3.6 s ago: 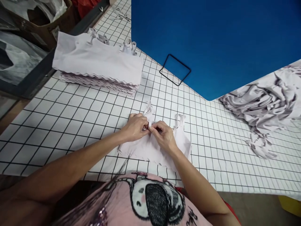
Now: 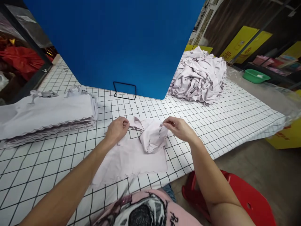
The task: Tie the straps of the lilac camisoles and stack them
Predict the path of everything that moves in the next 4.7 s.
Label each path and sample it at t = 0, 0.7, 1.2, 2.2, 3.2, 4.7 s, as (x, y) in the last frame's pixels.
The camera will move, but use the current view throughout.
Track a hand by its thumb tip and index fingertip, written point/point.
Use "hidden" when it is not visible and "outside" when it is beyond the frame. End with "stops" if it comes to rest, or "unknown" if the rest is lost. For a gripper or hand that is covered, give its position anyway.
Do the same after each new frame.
lilac camisole: (151, 134) (148, 132) (151, 111) (134, 157) (130, 157) (92, 191)
left hand: (128, 124)/(129, 125) (132, 121)/(128, 118) (114, 95)/(113, 94) (123, 165)/(124, 161) (129, 138)/(127, 140) (98, 127)/(93, 123)
right hand: (166, 125)/(163, 127) (148, 148)/(148, 138) (190, 107)/(190, 111) (160, 162)/(159, 161) (158, 152)/(158, 147) (151, 126)/(159, 122)

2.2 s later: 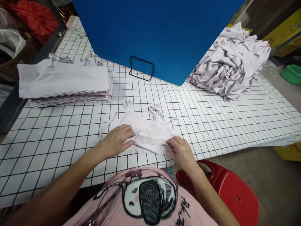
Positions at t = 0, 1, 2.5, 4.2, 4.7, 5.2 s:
lilac camisole: (148, 135) (144, 136) (143, 116) (147, 21) (142, 133) (144, 136)
left hand: (134, 141)/(134, 138) (141, 118)/(139, 119) (119, 98)/(112, 94) outside (108, 143)/(116, 143) (114, 151)/(120, 143)
right hand: (168, 145)/(167, 145) (167, 136)/(168, 132) (177, 106)/(183, 103) (224, 20)/(233, 22) (176, 146)/(175, 146) (175, 150)/(171, 140)

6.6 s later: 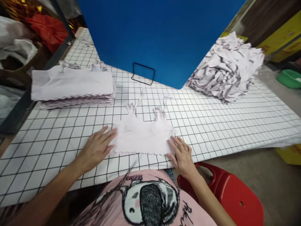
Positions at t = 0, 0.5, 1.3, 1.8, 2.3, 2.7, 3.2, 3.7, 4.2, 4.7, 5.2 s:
left hand: (113, 146)/(120, 134) (123, 140)/(125, 129) (166, 131)/(167, 123) (165, 130)/(167, 122) (162, 125)/(162, 129) (173, 139)/(169, 144) (168, 141)/(167, 143) (163, 142)/(165, 128) (155, 131)/(154, 126) (154, 130)/(152, 133) (153, 130)/(153, 133)
right hand: (169, 153)/(168, 140) (175, 135)/(175, 129) (166, 112)/(167, 113) (175, 90)/(172, 92) (171, 131)/(164, 129) (170, 132)/(164, 128) (175, 132)/(169, 127) (165, 140)/(163, 136) (164, 127)/(163, 128) (156, 128)/(156, 130) (156, 129)/(156, 130)

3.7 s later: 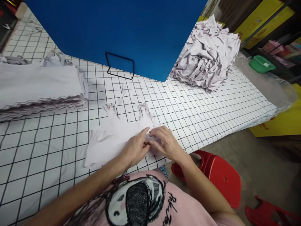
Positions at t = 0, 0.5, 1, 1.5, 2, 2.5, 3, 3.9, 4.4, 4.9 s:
left hand: (150, 144)/(151, 127) (141, 132)/(139, 127) (140, 131)/(138, 134) (139, 132)/(139, 134) (140, 131)/(139, 134) (142, 131)/(140, 134) (143, 132)/(139, 134) (145, 135)/(146, 121) (108, 125)/(105, 110) (95, 143)/(89, 135)
right hand: (151, 142)/(150, 137) (150, 128)/(149, 128) (142, 129)/(141, 131) (142, 130)/(142, 131) (143, 129)/(142, 132) (146, 126)/(145, 128) (141, 98)/(146, 101) (156, 103)/(154, 99) (149, 127)/(147, 115) (139, 127)/(136, 121)

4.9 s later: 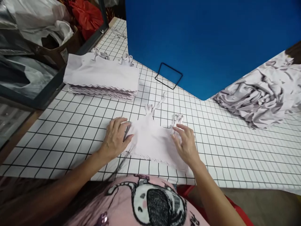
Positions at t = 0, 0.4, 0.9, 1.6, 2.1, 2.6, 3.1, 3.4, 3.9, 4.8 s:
left hand: (133, 133)/(131, 125) (154, 136)/(155, 124) (153, 136)/(156, 123) (152, 121)/(154, 125) (152, 124)/(152, 131) (153, 136)/(154, 139) (147, 131)/(146, 126) (148, 130)/(146, 129) (148, 129)/(145, 132) (148, 129)/(145, 132)
right hand: (173, 135)/(172, 128) (148, 112)/(153, 115) (163, 90)/(161, 93) (155, 120)/(146, 117) (155, 121)/(146, 118) (151, 134)/(146, 130) (154, 126)/(155, 129) (152, 125)/(153, 128) (150, 127)/(150, 129) (150, 127)/(150, 130)

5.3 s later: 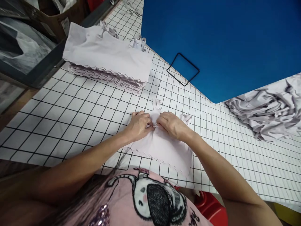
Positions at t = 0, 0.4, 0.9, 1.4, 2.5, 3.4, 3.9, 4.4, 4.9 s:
right hand: (159, 123)/(160, 128) (156, 124)/(156, 127) (156, 125)/(157, 128) (157, 125)/(157, 128) (157, 127)/(156, 128) stops

